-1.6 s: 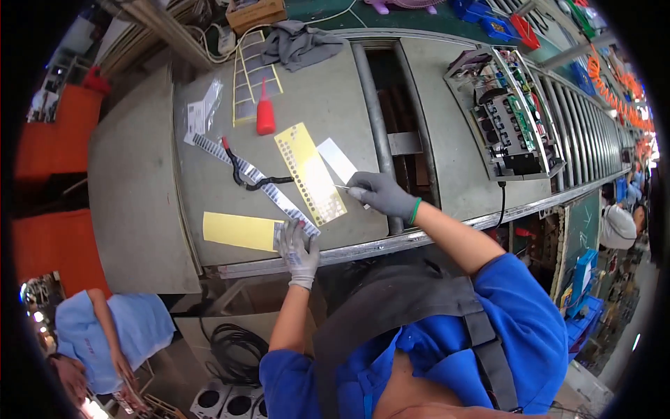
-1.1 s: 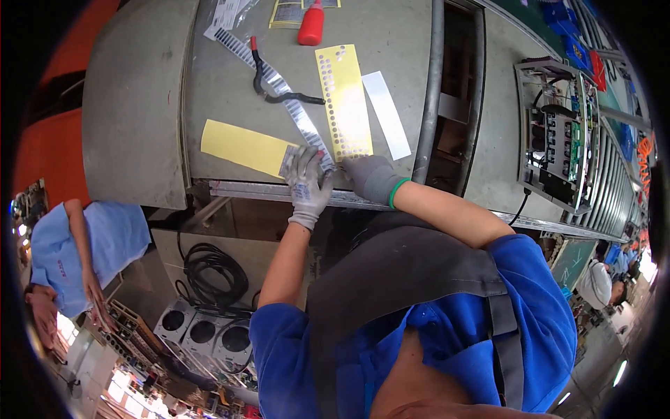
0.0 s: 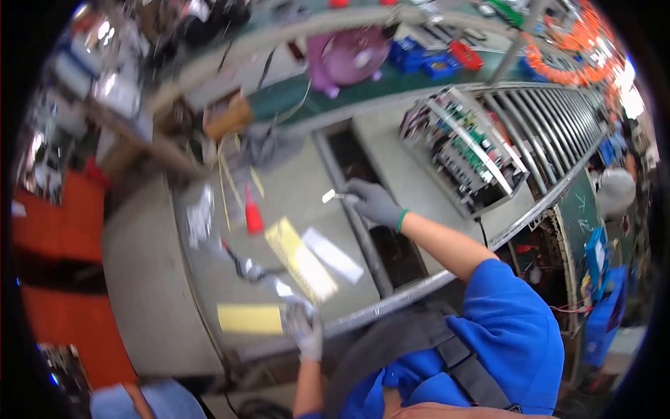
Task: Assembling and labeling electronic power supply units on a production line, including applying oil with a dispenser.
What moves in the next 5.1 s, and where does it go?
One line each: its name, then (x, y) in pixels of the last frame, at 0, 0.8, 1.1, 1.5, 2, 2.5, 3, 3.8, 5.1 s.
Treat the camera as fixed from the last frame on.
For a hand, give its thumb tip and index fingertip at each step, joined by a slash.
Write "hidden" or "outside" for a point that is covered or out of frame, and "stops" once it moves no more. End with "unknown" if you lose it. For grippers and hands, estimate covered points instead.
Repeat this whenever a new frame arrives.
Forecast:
metal tweezers: (343, 196) (401, 53) (402, 57) (394, 55) (412, 70) (413, 46) (399, 50) hidden (505, 180)
small white barcode sticker: (329, 196) (393, 47) (392, 50) (384, 49) (403, 68) (404, 39) (389, 45) hidden (506, 171)
small black barcode scanner: hidden (398, 24) (398, 24) (398, 24) (398, 24) (403, 14) (392, 24) (414, 24) (414, 24)
left hand: (315, 315)/(301, 305) (304, 311)/(285, 304) (310, 320)/(290, 311) (318, 318)/(298, 311) (373, 83)/(324, 45) (406, 16)/outside (394, 30)/(383, 11) (385, 178)/(352, 148) (517, 188)/(518, 161)
right hand: (347, 197)/(346, 193) (408, 58)/(409, 55) (408, 61)/(410, 59) (400, 58)/(401, 56) (421, 71)/(416, 70) (422, 51)/(418, 50) (408, 55)/(407, 54) (529, 160)/(525, 155) (507, 187)/(504, 184)

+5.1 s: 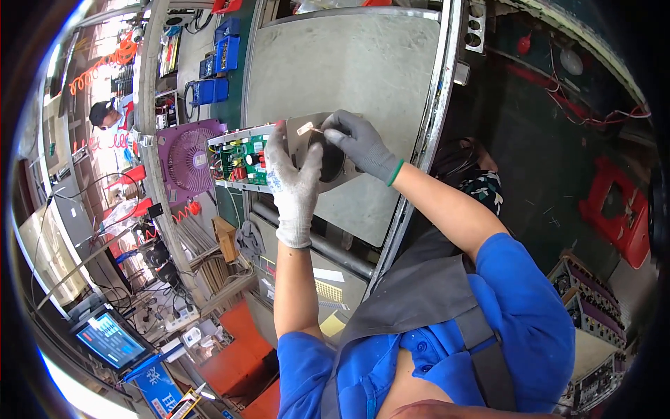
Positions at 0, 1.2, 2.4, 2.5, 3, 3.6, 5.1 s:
metal tweezers: (318, 131) hidden (322, 155) (322, 159) (321, 157) (320, 162) hidden
left hand: (316, 148)/(281, 124) (323, 273)/(324, 266) (308, 201)/(295, 183) (307, 202)/(295, 186) (307, 203)/(295, 186) (307, 204)/(296, 186) (337, 219)/(290, 202)
right hand: (327, 134)/(327, 130) (321, 178)/(315, 130) (305, 184)/(316, 183) (303, 187)/(316, 186) (300, 184)/(315, 184) (301, 189)/(318, 186) (232, 144)/(229, 138)

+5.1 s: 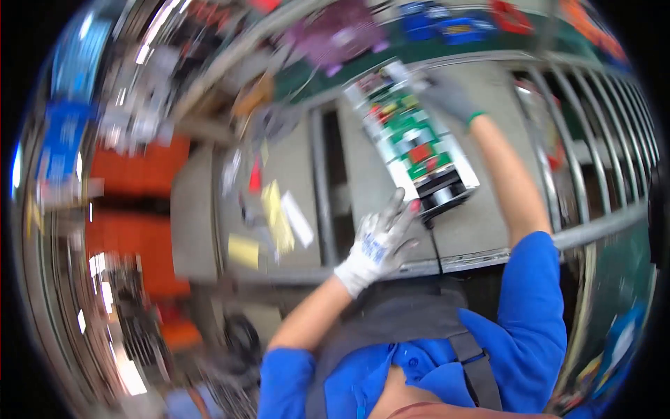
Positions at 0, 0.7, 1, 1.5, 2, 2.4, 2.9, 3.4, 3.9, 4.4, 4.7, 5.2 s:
open power supply unit: (412, 141) (422, 138) (422, 138) (422, 138) (422, 138) (422, 138) (422, 138) (435, 179) (403, 150) (396, 149) (394, 145) (396, 158)
metal tweezers: hidden (276, 256) (268, 241) (270, 244) (255, 239) (264, 242) stops
silver specification label: hidden (264, 252) (276, 249) (277, 248) (256, 277) (248, 275) (446, 286) (486, 257) (441, 217) (432, 213) stops
left hand: (410, 242)/(417, 202) (265, 258)/(254, 253) (275, 253)/(264, 248) (275, 252)/(268, 249) (255, 283)/(249, 281) (242, 277)/(240, 275) (389, 236)/(377, 204) (399, 185)/(411, 192) (342, 143)/(364, 130) (329, 149)/(349, 131) (326, 153)/(334, 128) (330, 160)/(337, 135)
right hand: (416, 89)/(414, 78) (280, 255)/(276, 253) (261, 234)/(261, 236) (266, 236)/(264, 239) (264, 245)/(254, 236) (246, 258)/(248, 246) (456, 300)/(464, 291) (508, 264)/(508, 248) (468, 216)/(465, 210) (458, 213)/(458, 204) (458, 212)/(459, 203) (474, 208)/(487, 201)

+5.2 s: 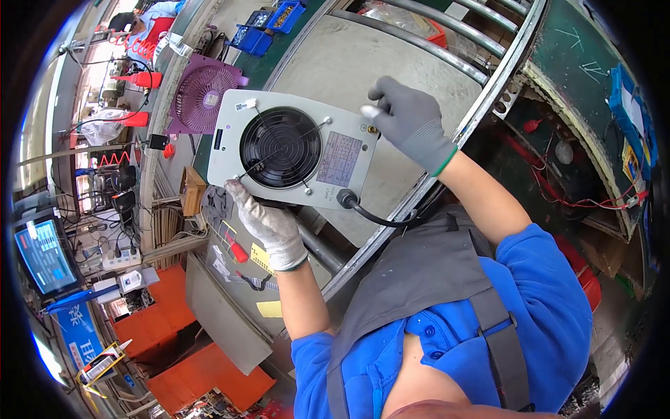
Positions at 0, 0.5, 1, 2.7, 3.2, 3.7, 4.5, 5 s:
open power supply unit: (291, 150) (314, 128) (341, 140) (320, 168) (330, 150) (345, 190) (363, 175) (377, 158)
left hand: (235, 190)/(233, 172) (358, 167)/(364, 158) (341, 247)/(336, 246) (357, 301)/(357, 295) (242, 166)/(254, 159) (246, 222)/(266, 208) (300, 233)/(306, 222) (290, 261)/(281, 259)
right hand: (366, 125)/(372, 110) (387, 100)/(398, 76) (433, 111)/(423, 100) (318, 306)/(297, 288) (391, 94)/(394, 80) (431, 156)/(408, 156) (427, 114)/(418, 112) (387, 83)/(387, 86)

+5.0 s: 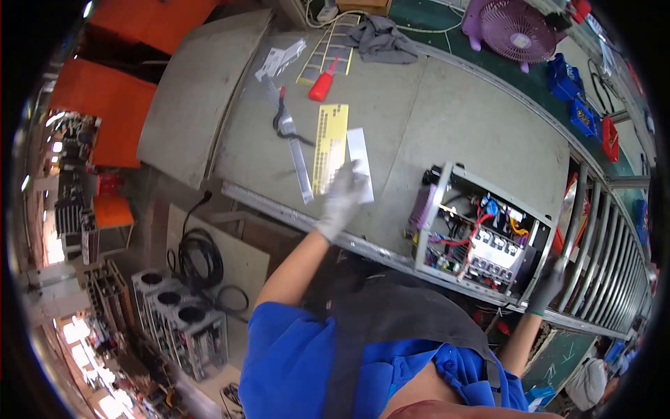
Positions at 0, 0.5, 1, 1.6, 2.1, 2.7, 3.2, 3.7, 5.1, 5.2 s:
open power supply unit: (484, 233) (435, 191) stops
red oil dispenser bottle: (321, 86) (337, 88) (409, 117) (418, 117) stops
grey cloth rag: (382, 40) (382, 40) (382, 40) (359, 38) (362, 53) (365, 50) (381, 36) (376, 47) (410, 46) (409, 46)
sheet of silver labels: (337, 47) (337, 47) (341, 42) (342, 59) (347, 30) (345, 56) (346, 47) (344, 46) (350, 46) (355, 48)
left hand: (364, 181)/(356, 164) (349, 98)/(337, 88) (341, 81)/(337, 71) (347, 92)/(349, 80) stops
right hand: (560, 260)/(554, 252) (395, 175)/(404, 160) (406, 138)/(424, 129) (350, 59)/(344, 50) (357, 75)/(350, 70) (366, 70)/(358, 64) (384, 63)/(379, 53) (362, 78)/(352, 66) (386, 67)/(390, 61) (386, 67)/(391, 61)

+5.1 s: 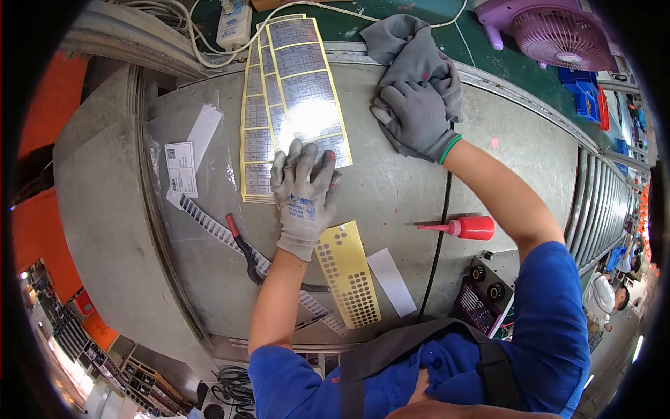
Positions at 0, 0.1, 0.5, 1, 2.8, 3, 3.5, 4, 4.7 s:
grey cloth rag: (415, 65) (414, 65) (415, 65) (372, 87) (370, 83) (372, 84) (388, 84) (382, 96) (503, 145)
sheet of silver labels: (309, 92) (320, 97) (325, 98) (319, 105) (321, 105) (322, 106) (325, 101) (321, 104) (293, 96)
left hand: (331, 180)/(329, 160) (334, 186)/(333, 169) (332, 178)/(328, 158) (331, 177)/(327, 159) (329, 178)/(327, 160) (330, 178)/(328, 160) (329, 179)/(329, 159) (331, 177)/(328, 159) (296, 150)/(240, 132)
right hand: (380, 112)/(384, 99) (381, 113)/(387, 100) (385, 111)/(379, 96) (358, 152)/(341, 147) (360, 155)/(342, 147) (358, 154)/(339, 145) (367, 145)/(340, 134) (366, 164)/(346, 162) (529, 112)/(508, 88)

